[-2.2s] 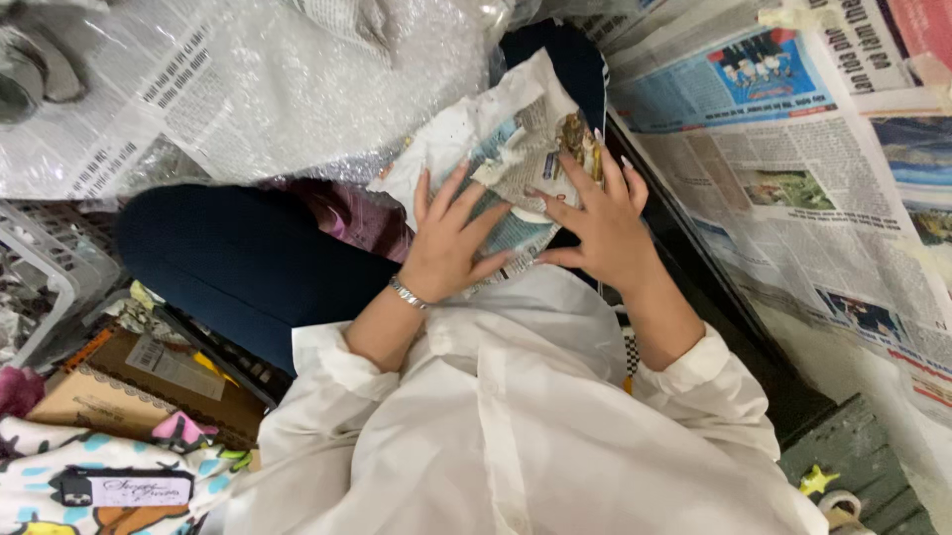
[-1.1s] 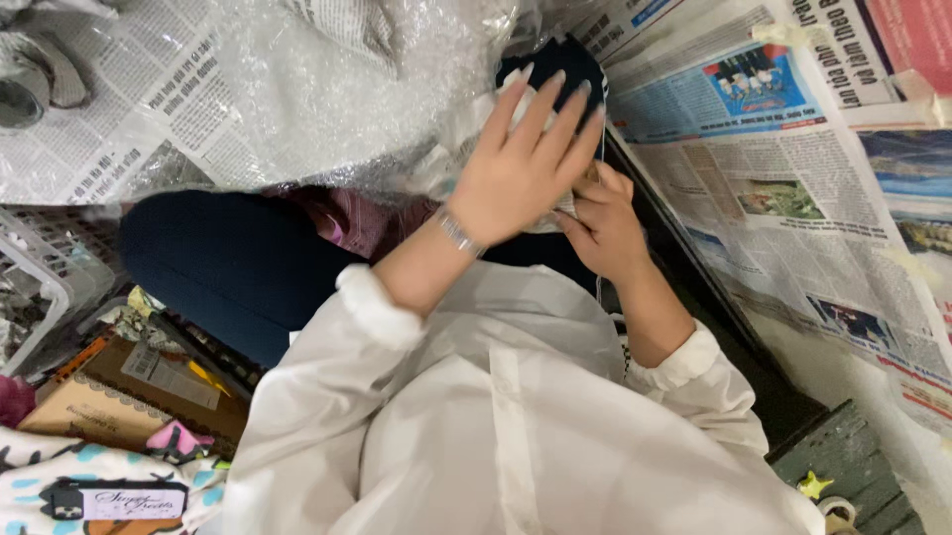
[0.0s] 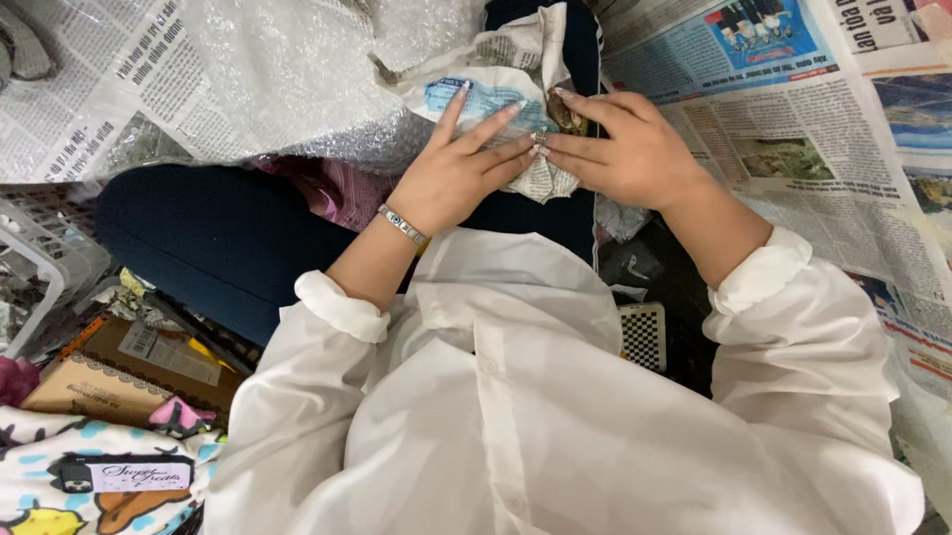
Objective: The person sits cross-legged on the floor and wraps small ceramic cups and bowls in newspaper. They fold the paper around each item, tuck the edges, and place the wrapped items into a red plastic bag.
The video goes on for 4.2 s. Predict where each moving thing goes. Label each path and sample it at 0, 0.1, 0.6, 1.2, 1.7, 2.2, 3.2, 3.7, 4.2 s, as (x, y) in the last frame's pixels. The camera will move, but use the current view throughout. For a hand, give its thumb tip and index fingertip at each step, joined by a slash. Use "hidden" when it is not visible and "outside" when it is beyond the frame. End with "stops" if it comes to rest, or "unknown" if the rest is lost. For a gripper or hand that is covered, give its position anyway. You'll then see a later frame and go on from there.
newspaper-wrapped small dish: (503, 111) (502, 108) (502, 95) (503, 101) (503, 97) (534, 105) (532, 108) (527, 138) (549, 143)
left hand: (500, 177)/(531, 155) (514, 196)/(529, 153) (533, 183)/(522, 163) (490, 181)/(483, 142) (484, 131)/(481, 116) (484, 166)/(489, 136) (522, 187)/(536, 146) (525, 185)/(536, 151) (526, 189)/(531, 164)
right hand: (581, 172)/(553, 150) (565, 175)/(550, 149) (555, 183)/(562, 161) (527, 206)/(529, 161) (521, 195)/(516, 160) (523, 199)/(527, 172) (558, 110)/(552, 73) (547, 146)/(524, 116) (551, 203)/(547, 124)

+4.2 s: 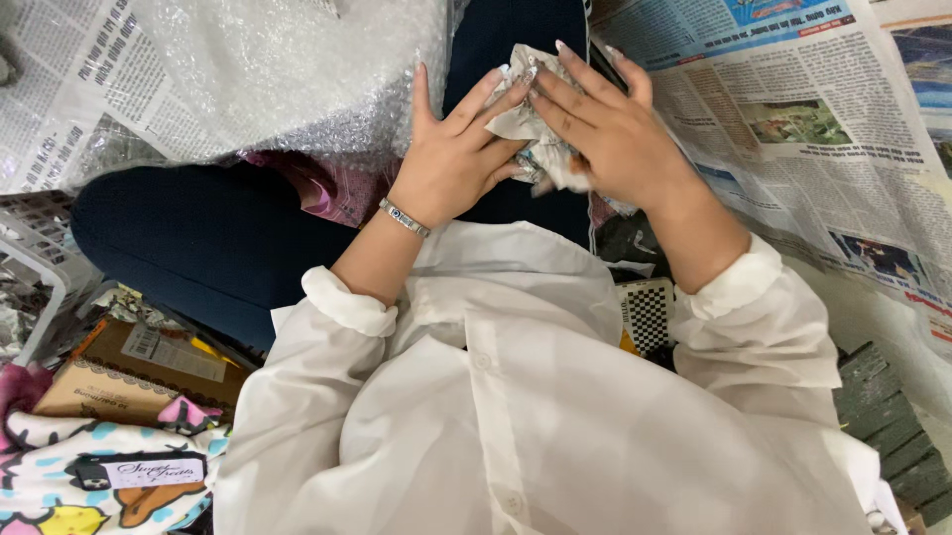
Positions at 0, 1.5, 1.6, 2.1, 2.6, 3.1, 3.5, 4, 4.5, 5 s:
newspaper-wrapped small dish: (538, 119) (526, 128) (508, 112) outside outside outside outside outside outside outside
left hand: (517, 170)/(521, 143) (496, 155)/(467, 69) (493, 142)/(459, 47) (154, 13)/(166, 27) outside outside outside outside outside outside
right hand: (542, 184)/(535, 99) (522, 182)/(534, 123) (507, 158)/(510, 103) outside outside outside outside outside outside outside

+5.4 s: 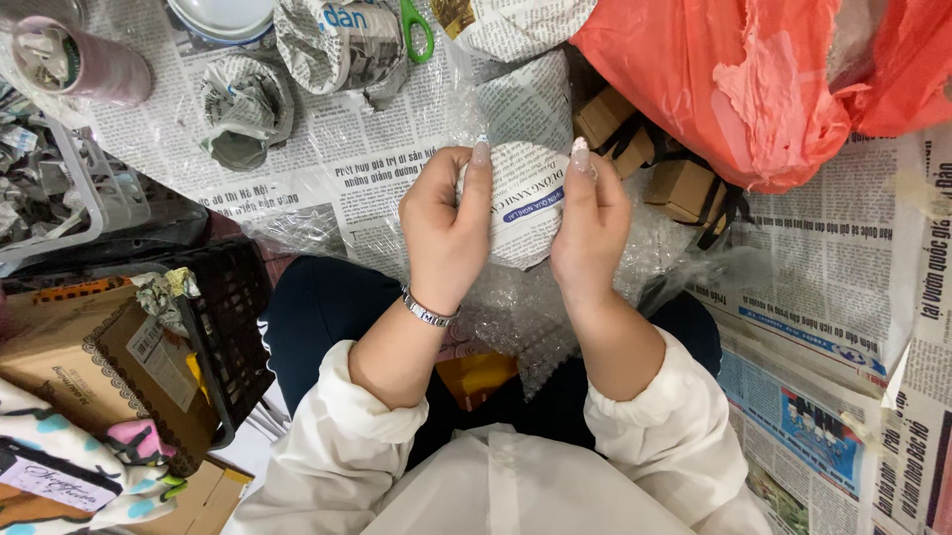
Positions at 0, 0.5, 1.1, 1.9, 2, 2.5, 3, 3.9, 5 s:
newspaper-wrapped small dish: (522, 202) (519, 207) (512, 205) (528, 209) (527, 207) (526, 210) (533, 203) (547, 223) (526, 145)
left hand: (482, 154)/(484, 170) (470, 157)/(471, 201) (459, 164)/(479, 185) (489, 163)/(492, 167) (487, 162)/(495, 159) (489, 161)/(498, 160) (482, 180)/(483, 129) (533, 236)/(565, 174) (451, 122)/(480, 130)
right hand: (583, 160)/(555, 163) (555, 168)/(547, 184) (544, 175)/(545, 167) (558, 166)/(534, 172) (560, 163)/(536, 171) (562, 160)/(541, 174) (601, 159)/(567, 166) (613, 176)/(586, 176) (583, 147)/(592, 115)

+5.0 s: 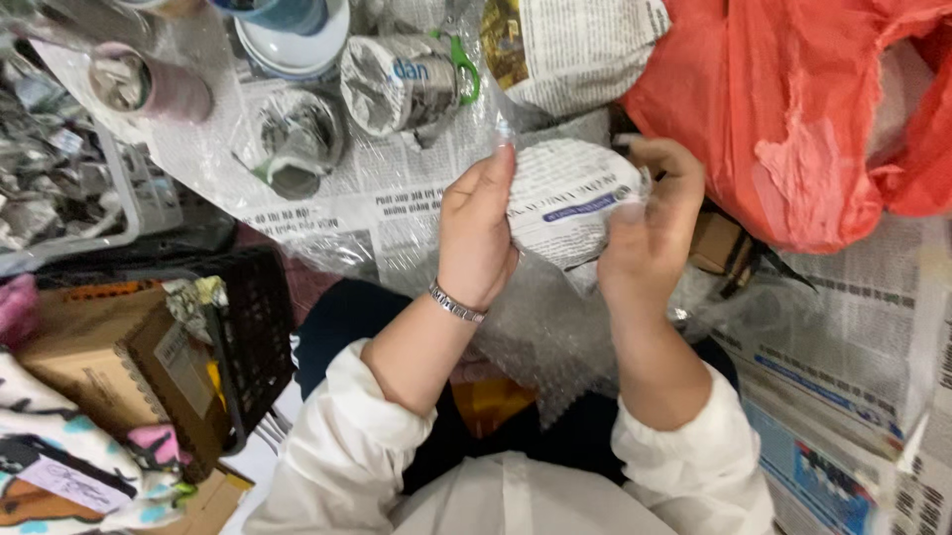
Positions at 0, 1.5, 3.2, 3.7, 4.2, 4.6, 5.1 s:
newspaper-wrapped small dish: (573, 199) (519, 54) (600, 55) stops
blue ceramic cup: (283, 13) (283, 13) hidden hidden hidden (531, 248) (476, 226)
newspaper sheet with blue text box: hidden hidden hidden hidden hidden (523, 244) (424, 135)
left hand: (499, 172)/(525, 179) (497, 204)/(486, 158) unknown
right hand: (627, 205)/(636, 175) (510, 69)/(547, 11) (521, 277)/(509, 251) (519, 277)/(509, 252) (519, 286)/(556, 206) (509, 289)/(559, 209) (458, 274)/(503, 237)

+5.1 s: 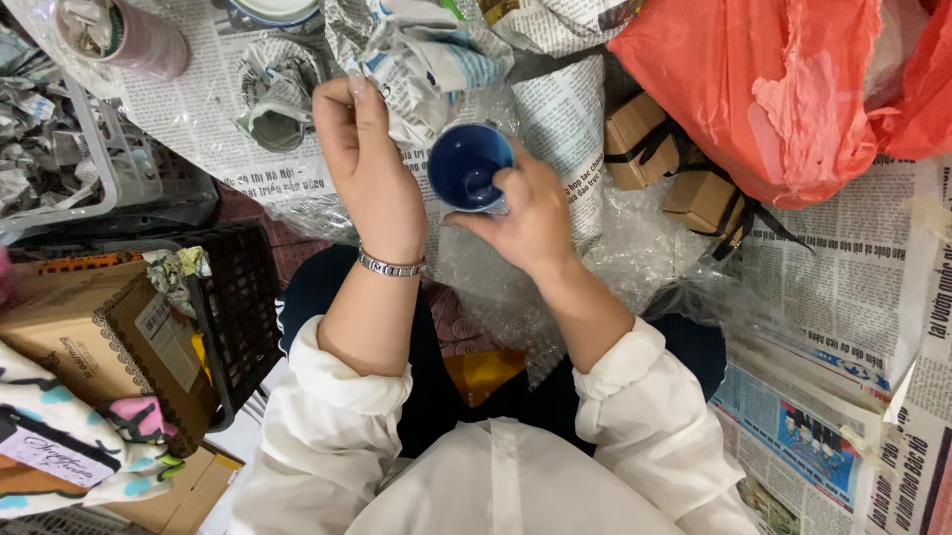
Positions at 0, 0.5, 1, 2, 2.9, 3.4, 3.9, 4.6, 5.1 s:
blue ceramic cup: (472, 168) (480, 154) (460, 156) (457, 170) (429, 149) stops
newspaper sheet with blue text box: (419, 62) (421, 66) (429, 80) (467, 83) (552, 153) (554, 161) (610, 169) (571, 160) (594, 99)
left hand: (362, 89)/(380, 106) (361, 84)/(377, 95) (373, 86)/(391, 106) (406, 87)/(416, 98) (493, 145)/(489, 147) (560, 225)/(536, 113) (524, 171)/(542, 162) (538, 187)/(528, 104) (544, 184)/(534, 118)
right hand: (451, 221)/(499, 180) (448, 199)/(489, 179) (461, 202)/(478, 183) (457, 210)/(454, 183) (578, 220)/(611, 175) (548, 222)/(583, 155) (675, 159)/(673, 126) (615, 187)/(643, 129) (586, 201)/(598, 188)

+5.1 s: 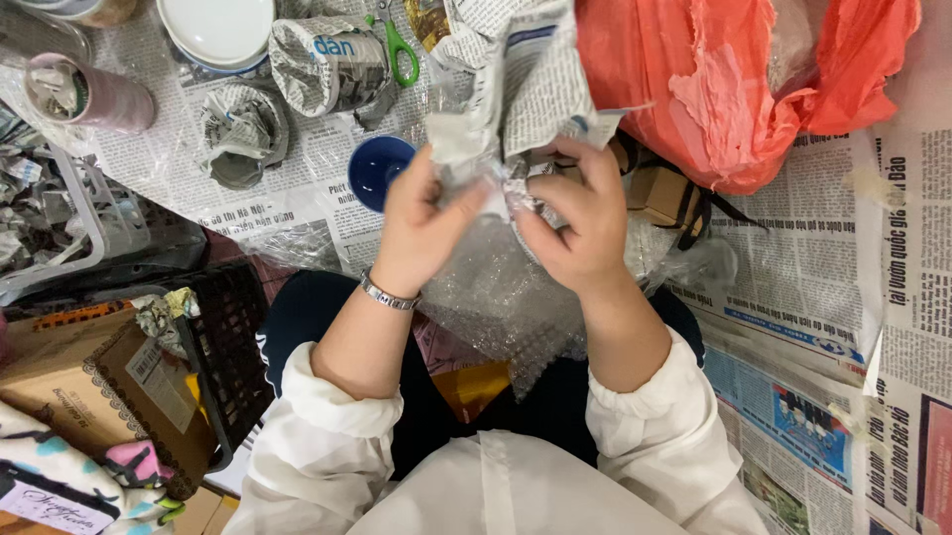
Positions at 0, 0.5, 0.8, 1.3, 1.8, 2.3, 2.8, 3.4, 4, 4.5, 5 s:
blue ceramic cup: (381, 172) (381, 172) (381, 172) (381, 172) (381, 172) (381, 172) (381, 172) (381, 172) (412, 160) (520, 355) (623, 455)
newspaper sheet with blue text box: (521, 104) (534, 146) (496, 150) (470, 133) (522, 124) (628, 118) (680, 330) (646, 395) (626, 385) (632, 377) (631, 370)
left hand: (487, 190)/(470, 129) (417, 151)/(429, 142) (429, 189)/(448, 180) (400, 227)/(408, 153) (481, 227)/(485, 214) (490, 238)/(502, 219) (573, 319)/(562, 259) (613, 339)/(606, 336) (447, 205)/(416, 188) (530, 400)/(520, 393) (611, 478)/(599, 451)
right hand: (531, 201)/(540, 187) (697, 133)/(668, 90) (567, 153)/(624, 69) (579, 139)/(586, 112) (633, 246)/(587, 146) (681, 172)/(684, 126) (684, 408)/(710, 386) (610, 466)/(611, 455) (624, 440)/(625, 427) (627, 437)/(624, 426) (638, 468)/(647, 448)

